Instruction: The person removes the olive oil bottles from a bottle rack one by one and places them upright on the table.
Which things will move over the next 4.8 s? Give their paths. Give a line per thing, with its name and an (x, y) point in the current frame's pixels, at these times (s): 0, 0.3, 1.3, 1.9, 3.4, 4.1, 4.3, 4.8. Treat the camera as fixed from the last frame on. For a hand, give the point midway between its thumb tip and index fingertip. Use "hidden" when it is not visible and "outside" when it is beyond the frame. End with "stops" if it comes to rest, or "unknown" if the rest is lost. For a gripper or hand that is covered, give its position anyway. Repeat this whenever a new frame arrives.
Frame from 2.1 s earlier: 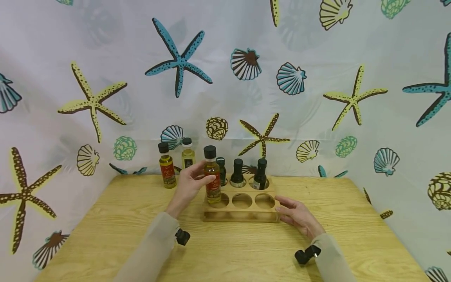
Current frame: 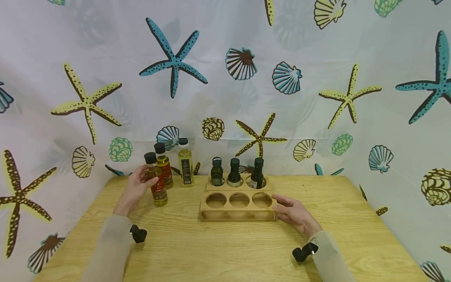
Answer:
yellow oil bottle with red label: (156, 180) (150, 179) (144, 174) (142, 171) stops
left hand: (152, 167) (147, 166) (140, 162) (138, 160) (138, 160) (133, 160) (134, 160) (147, 164)

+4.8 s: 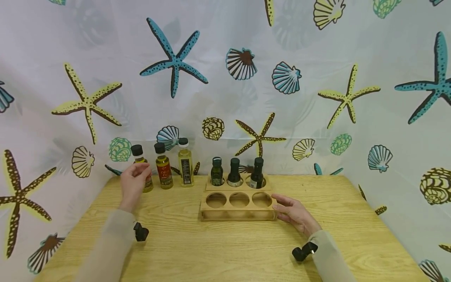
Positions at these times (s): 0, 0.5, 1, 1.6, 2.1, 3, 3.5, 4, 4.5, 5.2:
small dark bottle with green label: (217, 172) (217, 172) (217, 172) (217, 172) (217, 172) (217, 172) (217, 171) (217, 171) (216, 169) (207, 168)
left hand: (147, 164) (165, 167) (176, 167) (186, 167) (194, 167) (205, 165) (207, 165) (206, 165) (205, 161) (195, 157)

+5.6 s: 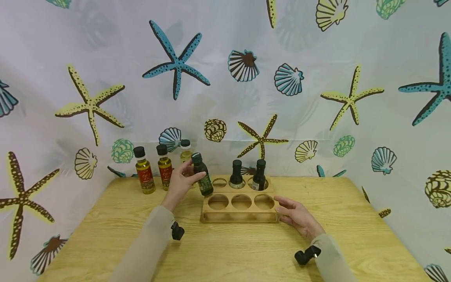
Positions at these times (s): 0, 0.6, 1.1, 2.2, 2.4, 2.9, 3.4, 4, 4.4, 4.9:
small dark bottle with green label: (202, 175) (192, 180) (185, 183) (153, 189) (148, 190) (140, 192) (137, 193) (133, 193) stops
left hand: (190, 162) (182, 167) (176, 171) (146, 176) (141, 177) (133, 178) unknown

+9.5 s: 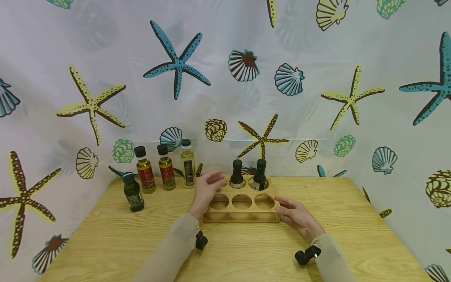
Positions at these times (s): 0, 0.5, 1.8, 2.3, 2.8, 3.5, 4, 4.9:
small dark bottle with pale label: (237, 174) (237, 174) (237, 174) (237, 174) (238, 172) (232, 165) (222, 168) (201, 174)
left hand: (213, 172) (218, 169) (227, 168) (226, 168) (227, 164) (222, 156) (212, 159) (193, 165)

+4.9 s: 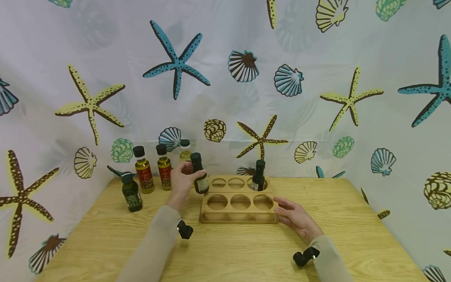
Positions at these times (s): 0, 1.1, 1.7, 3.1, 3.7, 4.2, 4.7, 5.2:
small dark bottle with pale label: (199, 174) (171, 184) (166, 187) stops
left hand: (192, 165) (167, 173) (162, 175) (161, 176) (159, 175) (159, 169) (157, 163) (159, 162)

